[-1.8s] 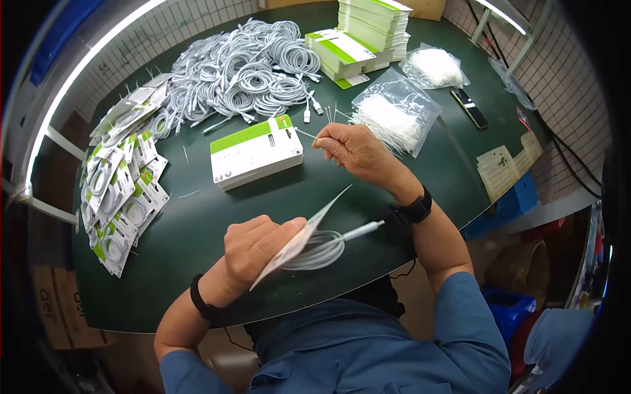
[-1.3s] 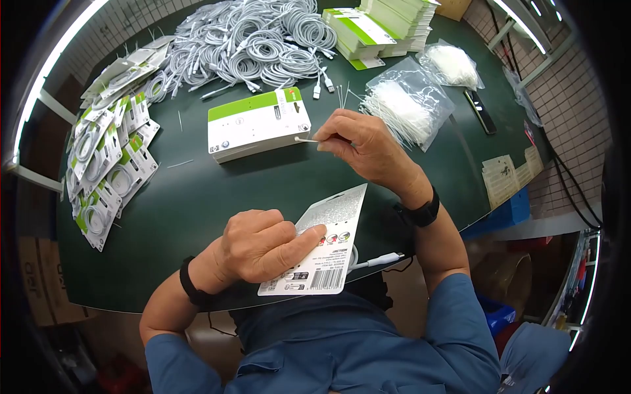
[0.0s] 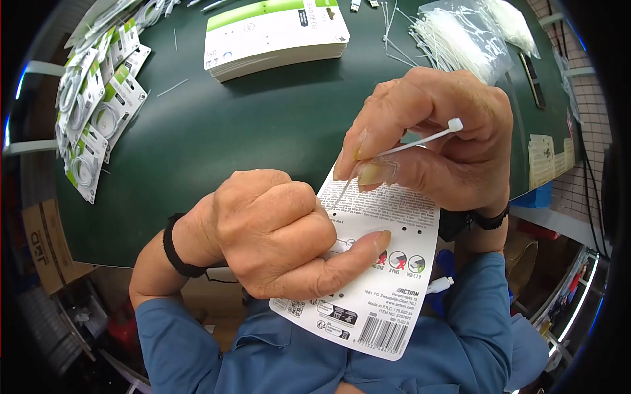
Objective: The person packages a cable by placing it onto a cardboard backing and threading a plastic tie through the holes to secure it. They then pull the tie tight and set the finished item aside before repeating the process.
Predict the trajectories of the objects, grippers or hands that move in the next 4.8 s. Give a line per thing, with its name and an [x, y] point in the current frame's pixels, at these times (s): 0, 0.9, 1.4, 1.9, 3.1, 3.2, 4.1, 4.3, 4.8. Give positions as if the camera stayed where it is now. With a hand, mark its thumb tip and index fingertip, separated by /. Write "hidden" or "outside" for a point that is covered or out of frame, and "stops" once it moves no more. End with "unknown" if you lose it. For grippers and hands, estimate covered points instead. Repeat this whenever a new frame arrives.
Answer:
green and white backing card: [360, 258] [357, 252] [366, 240] [295, 93] [308, 9] [308, 10] [320, 10] outside outside
coiled white USB cable: [435, 287] [435, 282] [438, 278] [331, 142] [316, 10] [317, 9] [323, 17] [319, 2] outside
white zip tie: [385, 154] [359, 160] [356, 179] [473, 80] [318, 85] [325, 86] [322, 93] [328, 102] [314, 137]
left hand: [345, 238]/[377, 233] [343, 239]/[378, 227] [349, 229]/[383, 216] [301, 133]/[299, 98] [299, 16]/[296, 17] [299, 16]/[291, 13] [306, 18]/[304, 20] [301, 8]/[300, 6] outside
right hand: [363, 182]/[371, 151] [347, 184]/[355, 167] [355, 199]/[352, 188] [454, 18]/outside [321, 79]/[317, 69] [315, 79]/[316, 71] [324, 69]/[324, 67] [323, 67]/[324, 65] [286, 96]/[293, 87]

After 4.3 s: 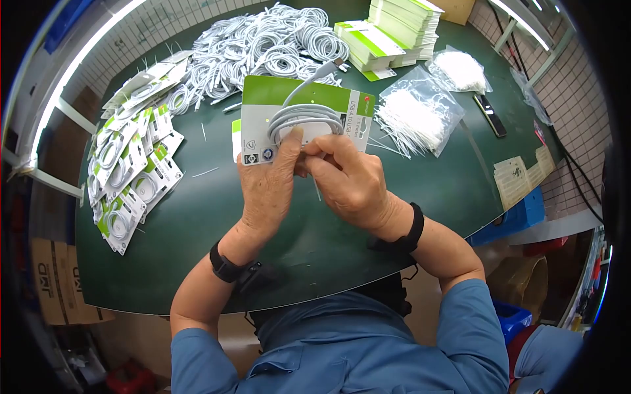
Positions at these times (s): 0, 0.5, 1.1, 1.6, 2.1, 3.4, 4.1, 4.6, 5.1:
green and white backing card: [304, 120] [292, 111] [304, 119] [304, 120] [313, 127] [304, 119] stops
coiled white USB cable: [306, 125] [290, 121] [304, 132] [303, 133] [313, 128] stops
white zip tie: [315, 183] [309, 201] [312, 205] [313, 206] [326, 132] [316, 164] [319, 158] stops
left hand: [297, 131]/[296, 127] [280, 125]/[273, 110] [303, 137]/[297, 131] [299, 137]/[291, 130] [309, 138]/[307, 132] [305, 147]/[307, 133] [304, 142]/[309, 132] stops
right hand: [312, 163]/[311, 163] [293, 181]/[297, 177] [299, 189]/[306, 182] [297, 191]/[308, 186] [313, 149]/[328, 138] [314, 181]/[306, 175] [327, 160]/[321, 158] [330, 151]/[330, 151] [329, 152]/[330, 149]

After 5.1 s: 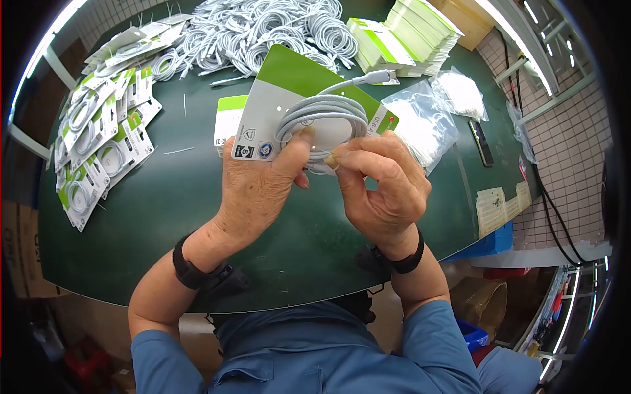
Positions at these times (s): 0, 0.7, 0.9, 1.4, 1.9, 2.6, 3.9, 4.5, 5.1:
green and white backing card: [314, 110] [317, 117] [317, 122] [319, 122] [311, 114] [342, 144] [340, 155] [318, 164] [301, 121]
coiled white USB cable: [321, 126] [325, 129] [326, 130] [324, 132] [317, 121] [337, 155] [333, 168] [312, 190] [294, 128]
white zip tie: [327, 167] [322, 169] [324, 166] [313, 171] [311, 156] [310, 183] hidden hidden hidden
left hand: [310, 139]/[315, 129] [312, 146]/[315, 136] [316, 144]/[317, 140] [313, 143]/[316, 141] [302, 153]/[309, 132] [331, 154]/[321, 129] [330, 167]/[332, 135] [317, 164]/[322, 151] [286, 140]/[284, 120]
right hand: [336, 157]/[343, 156] [334, 155]/[335, 157] [330, 155]/[330, 152] [329, 170]/[322, 161] [336, 156]/[335, 145] [362, 160]/[337, 147] [341, 141]/[328, 130] [358, 150]/[358, 151] [349, 135]/[347, 108]

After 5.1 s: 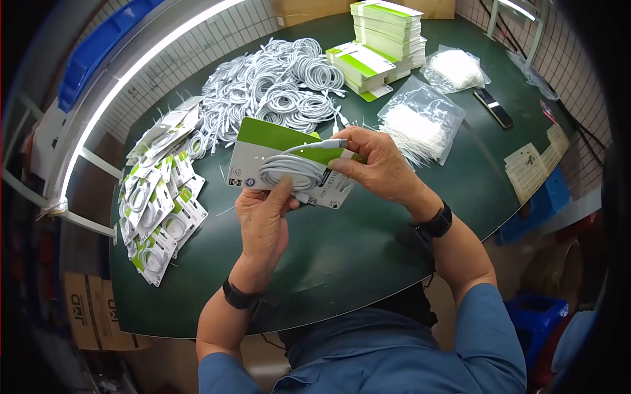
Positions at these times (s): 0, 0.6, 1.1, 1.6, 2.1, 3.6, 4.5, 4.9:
green and white backing card: [293, 165] [302, 207] [300, 216] [294, 213] [297, 213] [326, 215] [331, 229] [332, 221]
coiled white USB cable: [291, 172] [300, 214] [299, 219] [296, 218] [300, 218] [317, 223] [325, 236] [326, 228]
white zip tie: hidden hidden hidden hidden hidden [319, 200] [319, 213] [320, 205]
white zip tie: hidden hidden hidden [367, 170] [367, 170] [369, 184] [339, 175] [323, 174]
left hand: [288, 183]/[282, 169] [278, 212]/[254, 171] [298, 222]/[288, 205] [284, 222]/[284, 212] [283, 223]/[284, 214] [302, 224]/[305, 217] [310, 236]/[312, 230] [311, 229]/[312, 224]
right hand: [330, 163]/[323, 143] [326, 195]/[318, 175] [316, 205]/[306, 188] [312, 207]/[309, 201] [311, 209]/[309, 201] [380, 182]/[385, 178] [339, 161]/[336, 162] [321, 165]/[314, 163]

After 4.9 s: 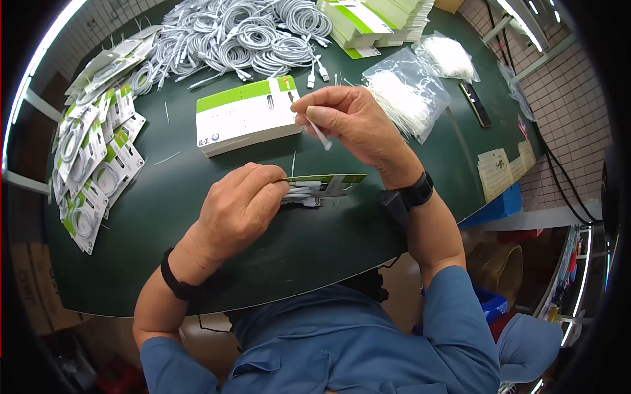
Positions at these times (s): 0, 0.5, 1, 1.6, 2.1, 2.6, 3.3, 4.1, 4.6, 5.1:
green and white backing card: [306, 187] [308, 187] [309, 189] [312, 185] hidden hidden [314, 185] [313, 189] [290, 192] [280, 198]
coiled white USB cable: [298, 195] [302, 196] [303, 196] [302, 194] hidden hidden [302, 194] [305, 196] [283, 198] [278, 197]
white zip tie: [314, 125] [319, 117] [304, 116] [309, 131] [301, 144] [300, 147] [303, 165] [296, 168] [284, 159] [271, 165]
right hand: [305, 113]/[293, 110] [311, 117]/[304, 123] [306, 124]/[304, 130] [300, 124]/[299, 126] [292, 137]/[294, 139] [290, 144]/[293, 147] [293, 151]/[291, 157] [287, 169]/[279, 170] [304, 147]/[295, 132] [277, 169]/[278, 163]

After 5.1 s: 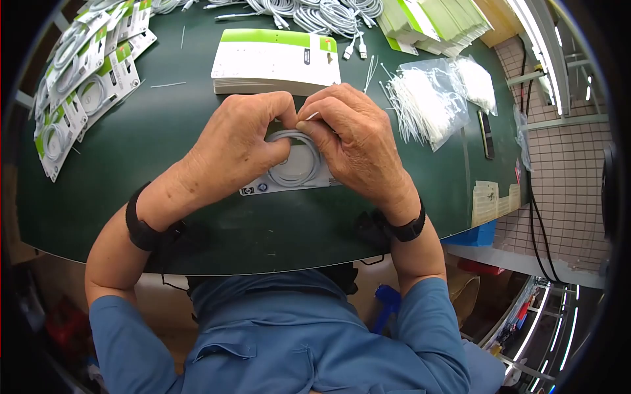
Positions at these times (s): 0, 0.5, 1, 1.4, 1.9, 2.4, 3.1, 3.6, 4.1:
white zip tie: [308, 118] [301, 112] [305, 109] [303, 107] [306, 144] [309, 134] [311, 133] [309, 133] [306, 133]
left hand: [279, 142]/[281, 129] [278, 145]/[284, 137] [284, 148]/[287, 141] [282, 147]/[286, 141] [283, 146]/[285, 139] [284, 138]/[303, 125] stops
right hand: [303, 126]/[308, 120] [300, 113]/[306, 109] [305, 102]/[312, 102] [303, 108]/[308, 104] [316, 134]/[297, 126] [315, 153]/[301, 144] [311, 154]/[310, 156] [310, 159]/[308, 153] [306, 153]/[302, 153]

